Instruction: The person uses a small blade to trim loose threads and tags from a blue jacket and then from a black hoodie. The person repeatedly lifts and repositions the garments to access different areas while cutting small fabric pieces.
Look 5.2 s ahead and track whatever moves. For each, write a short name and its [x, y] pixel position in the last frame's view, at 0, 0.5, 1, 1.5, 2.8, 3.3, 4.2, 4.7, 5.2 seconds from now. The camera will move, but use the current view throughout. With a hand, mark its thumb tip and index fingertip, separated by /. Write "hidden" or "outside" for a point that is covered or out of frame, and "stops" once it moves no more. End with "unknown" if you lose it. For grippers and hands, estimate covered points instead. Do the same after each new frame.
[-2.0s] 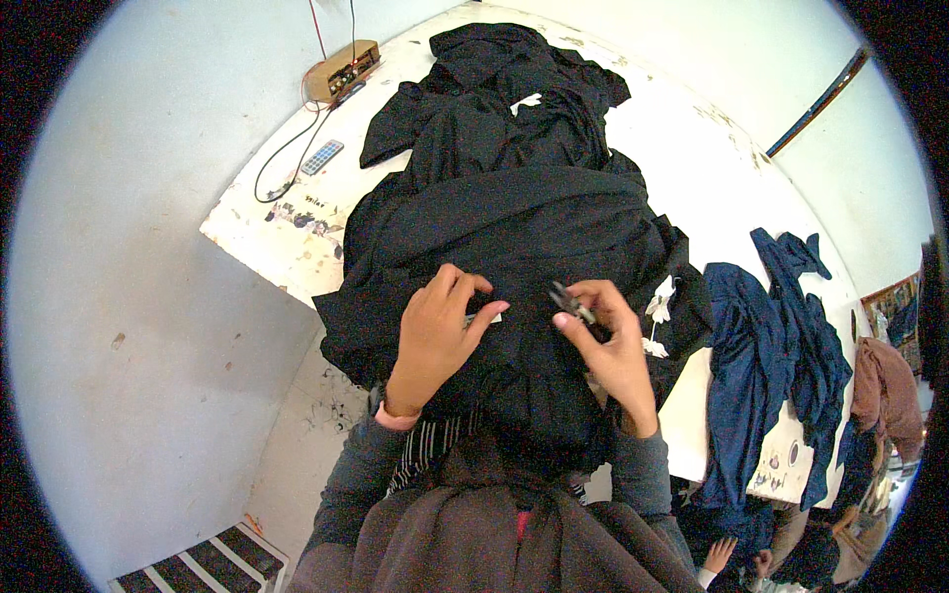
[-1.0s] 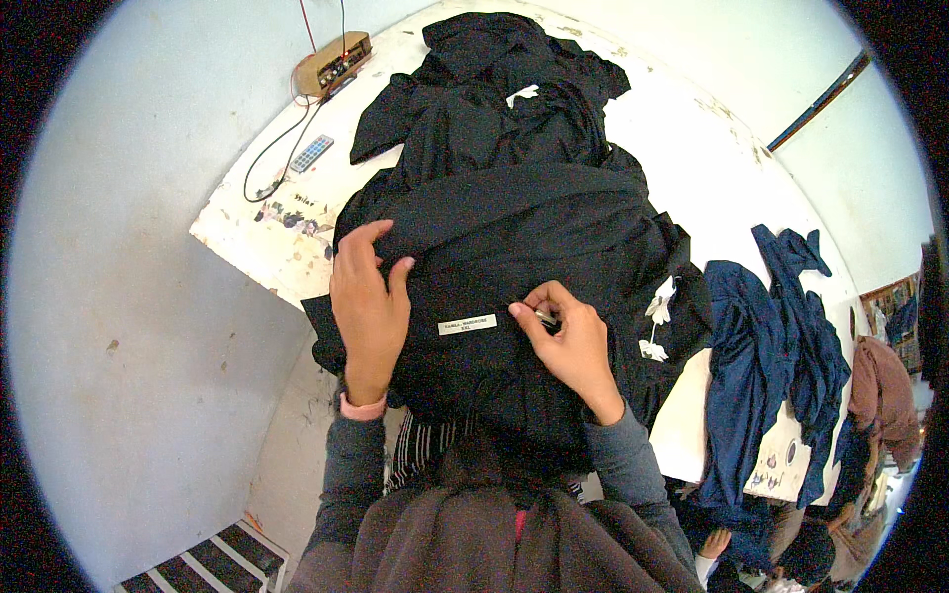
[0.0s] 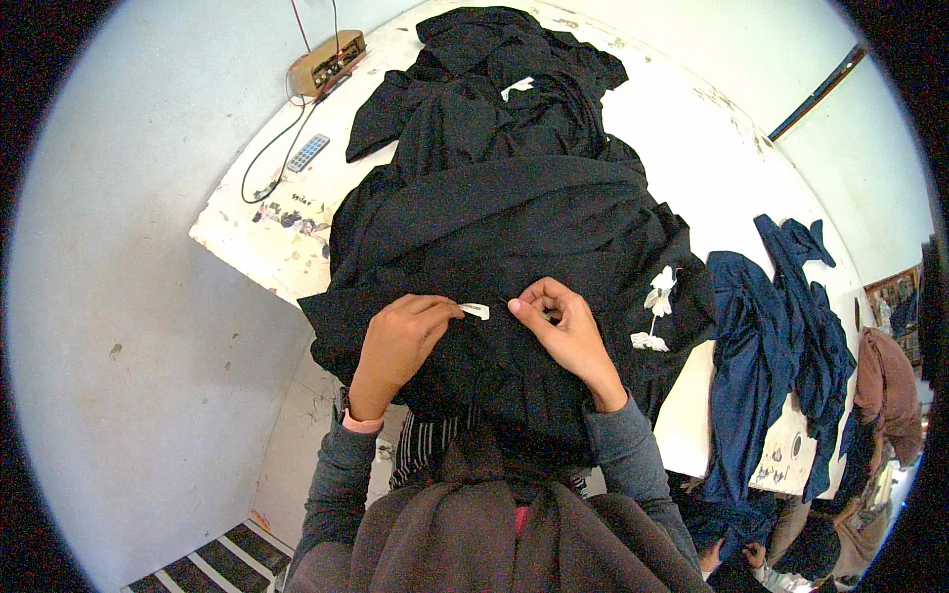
black thread snips: [547, 313] [545, 317] [545, 317] [543, 316] [502, 299] [513, 320] [487, 333] [490, 339] [441, 347]
left hand: [448, 322]/[455, 310] [457, 317]/[455, 305] [309, 291]/[333, 297] [455, 331]/[452, 321] [463, 351]/[470, 342] [456, 324]/[460, 321] [456, 321]/[461, 314] [415, 309]/[420, 315] [413, 325]/[419, 329]
right hand: [512, 304]/[524, 307] [508, 306]/[521, 307] [510, 308]/[522, 308] [509, 309]/[523, 307] [481, 307]/[479, 312] [505, 324]/[527, 317] [489, 345]/[511, 339] [484, 348]/[510, 340] [441, 355]/[466, 348]

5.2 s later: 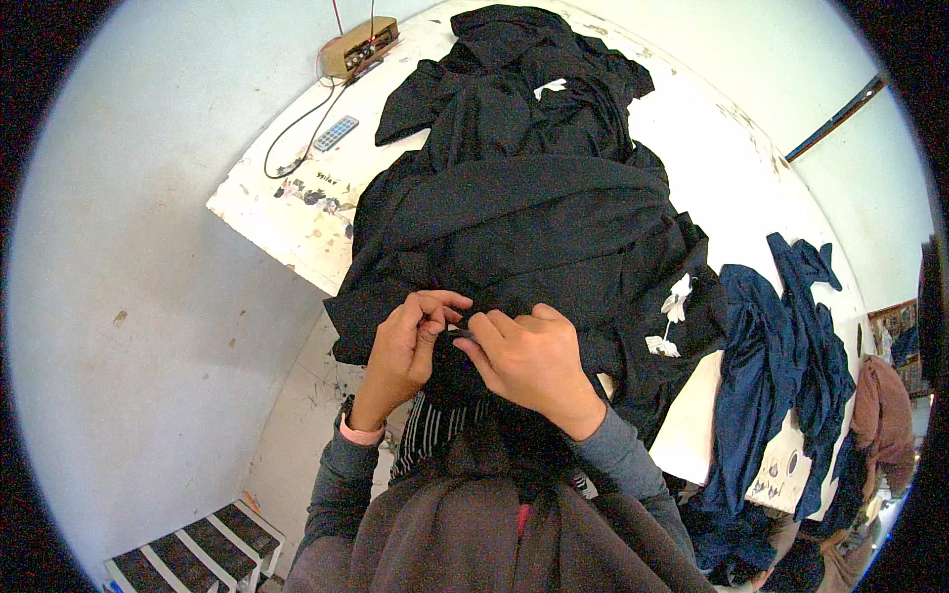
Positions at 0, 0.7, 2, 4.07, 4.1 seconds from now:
black shirt with white flower print: [522, 282] [525, 287] [538, 286] [571, 305] [572, 302]
black thread snips: [463, 335] [478, 346] [659, 348] hidden hidden
left hand: [437, 311]/[441, 316] [428, 326]/[430, 332] [343, 257]/[343, 252] [535, 336]/[546, 280] [536, 335]/[546, 280]
right hand: [462, 343]/[488, 337] [470, 358]/[497, 347] [654, 343]/[661, 343] [532, 429]/[546, 411] [524, 433]/[533, 418]

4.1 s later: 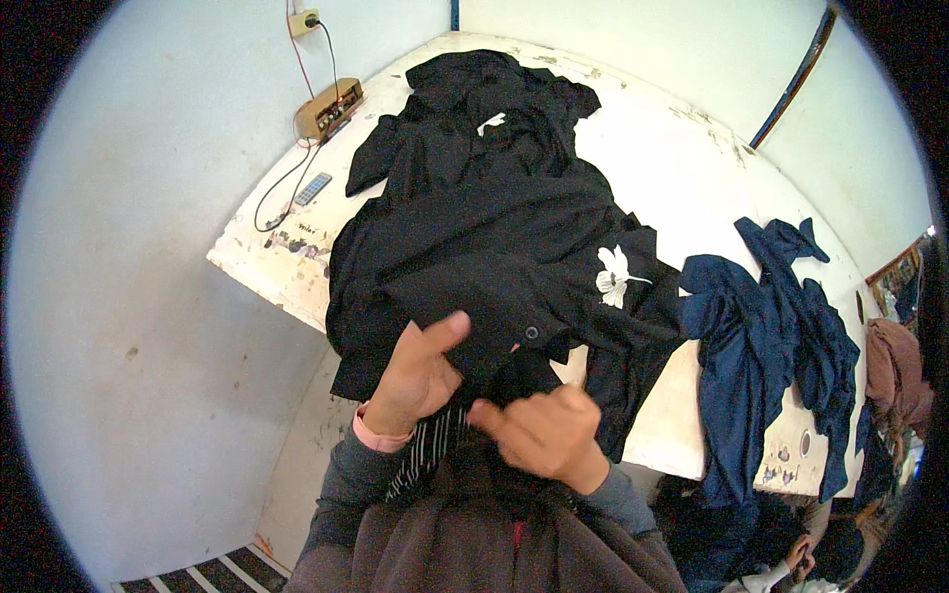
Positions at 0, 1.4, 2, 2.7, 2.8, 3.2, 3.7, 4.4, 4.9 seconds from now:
black shirt with white flower print: [504, 296] [506, 280] [500, 288] [502, 282] [504, 282] [509, 282] [509, 277] [519, 266] [515, 282]
black thread snips: hidden [569, 369] [549, 406] [576, 359] [572, 360] [571, 356] [578, 342] [611, 238] [549, 396]
left hand: [472, 328]/[480, 281] [429, 345]/[446, 287] [511, 357]/[503, 326] [510, 335]/[500, 314] [514, 337]/[504, 316] [524, 343]/[514, 325] [460, 298]/[502, 276] [442, 275]/[405, 201] [502, 413]/[509, 368]
right hand: [481, 426]/[484, 408] [560, 355]/[550, 328] [558, 373]/[536, 351] [557, 368]/[578, 346] [554, 370]/[575, 349] [560, 362]/[577, 349] [572, 339]/[561, 305] [582, 244]/[580, 245] [520, 420]/[515, 409]

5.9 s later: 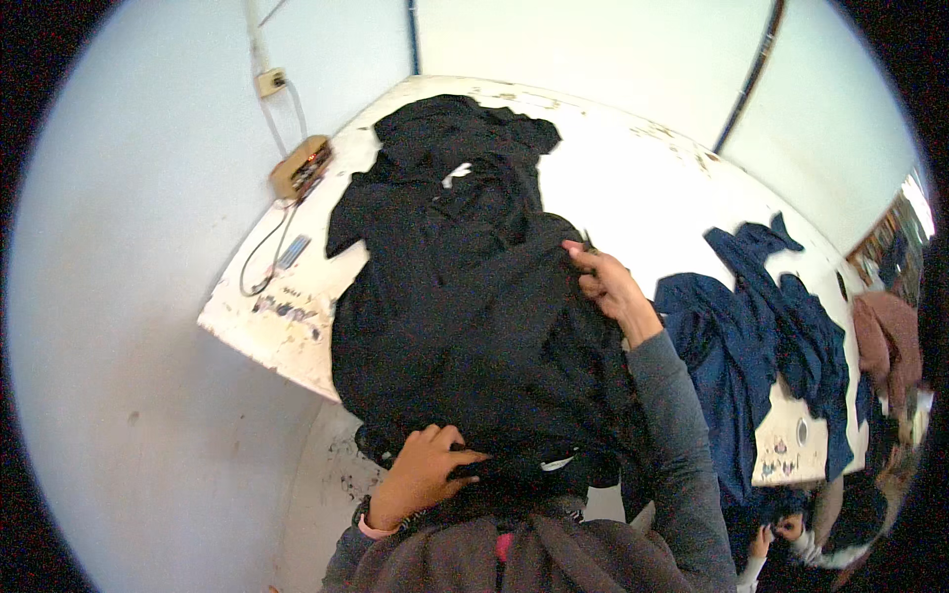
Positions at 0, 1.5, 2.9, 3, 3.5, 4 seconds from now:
black shirt with white flower print: [497, 353] [489, 364] [511, 349] [512, 352] [516, 359] [521, 357]
black thread snips: [587, 245] hidden [528, 398] [533, 403] [549, 408] [567, 404]
left hand: [470, 479]/[485, 457] [420, 332]/[399, 314] [481, 419]/[485, 415] [486, 438]/[496, 428] [461, 381]/[459, 364] [472, 381]/[466, 382]
right hand: [573, 249]/[564, 244] [551, 412]/[541, 389] [505, 407]/[523, 375] [503, 414]/[522, 381] [523, 418]/[540, 387] [545, 410]/[562, 384]

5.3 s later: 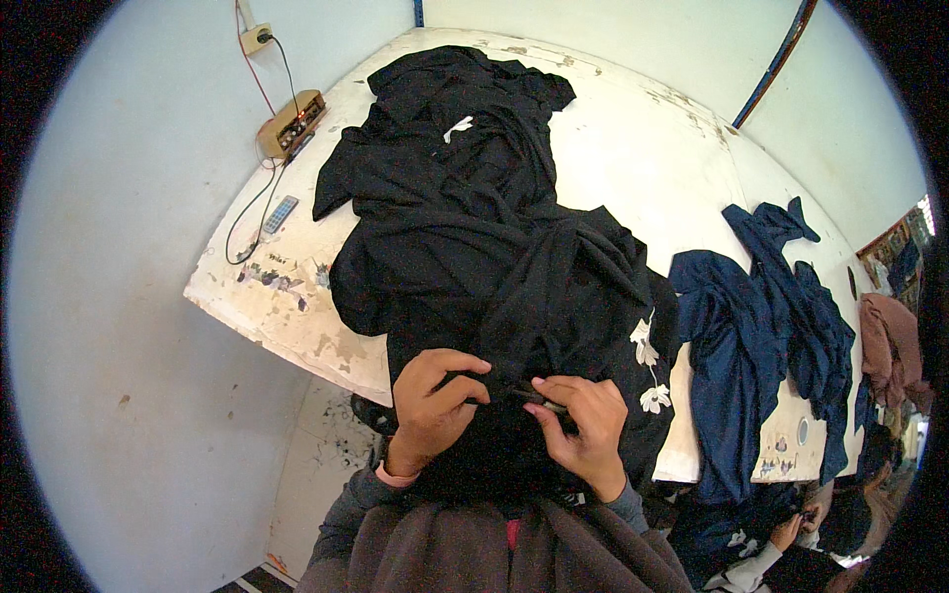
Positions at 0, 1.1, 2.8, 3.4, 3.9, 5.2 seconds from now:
black thread snips: [543, 400] [521, 369] [589, 366] [569, 360] [560, 379] [544, 379]
left hand: [477, 392]/[476, 395] [473, 370]/[466, 331] [484, 415]/[515, 391] [479, 372]/[486, 341] [492, 380]/[506, 358] [490, 391]/[504, 356]
right hand: [531, 404]/[538, 385] [508, 375]/[518, 352] [561, 358]/[568, 345] [547, 364]/[565, 335] [531, 378]/[541, 346] [524, 381]/[539, 359]

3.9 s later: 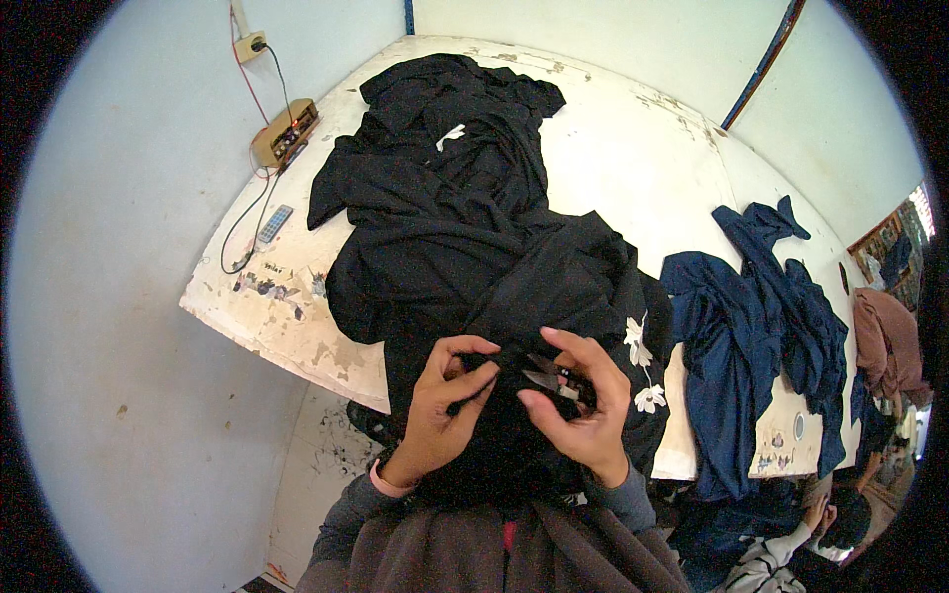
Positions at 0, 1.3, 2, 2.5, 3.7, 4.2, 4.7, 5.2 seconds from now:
black shirt with white flower print: [522, 323] [524, 332] [510, 332] [510, 330] [516, 342] [518, 341] [516, 341] [513, 349]
black thread snips: [556, 381] [540, 382] [499, 371] [495, 357] [494, 366] [479, 377] [482, 373] [507, 397]
left hand: [489, 385]/[502, 362] [487, 395]/[500, 361] [380, 380]/[376, 333] [402, 405]/[381, 379] [455, 386]/[435, 363] [416, 363]/[414, 367] [289, 362]/[283, 354] [396, 392]/[376, 375]
right hand: [527, 381]/[536, 350] [520, 385]/[535, 363] [467, 379]/[476, 351] [475, 365]/[482, 364] [471, 372]/[477, 366] [453, 385]/[463, 376] [456, 380]/[467, 370] [469, 392]/[486, 382]

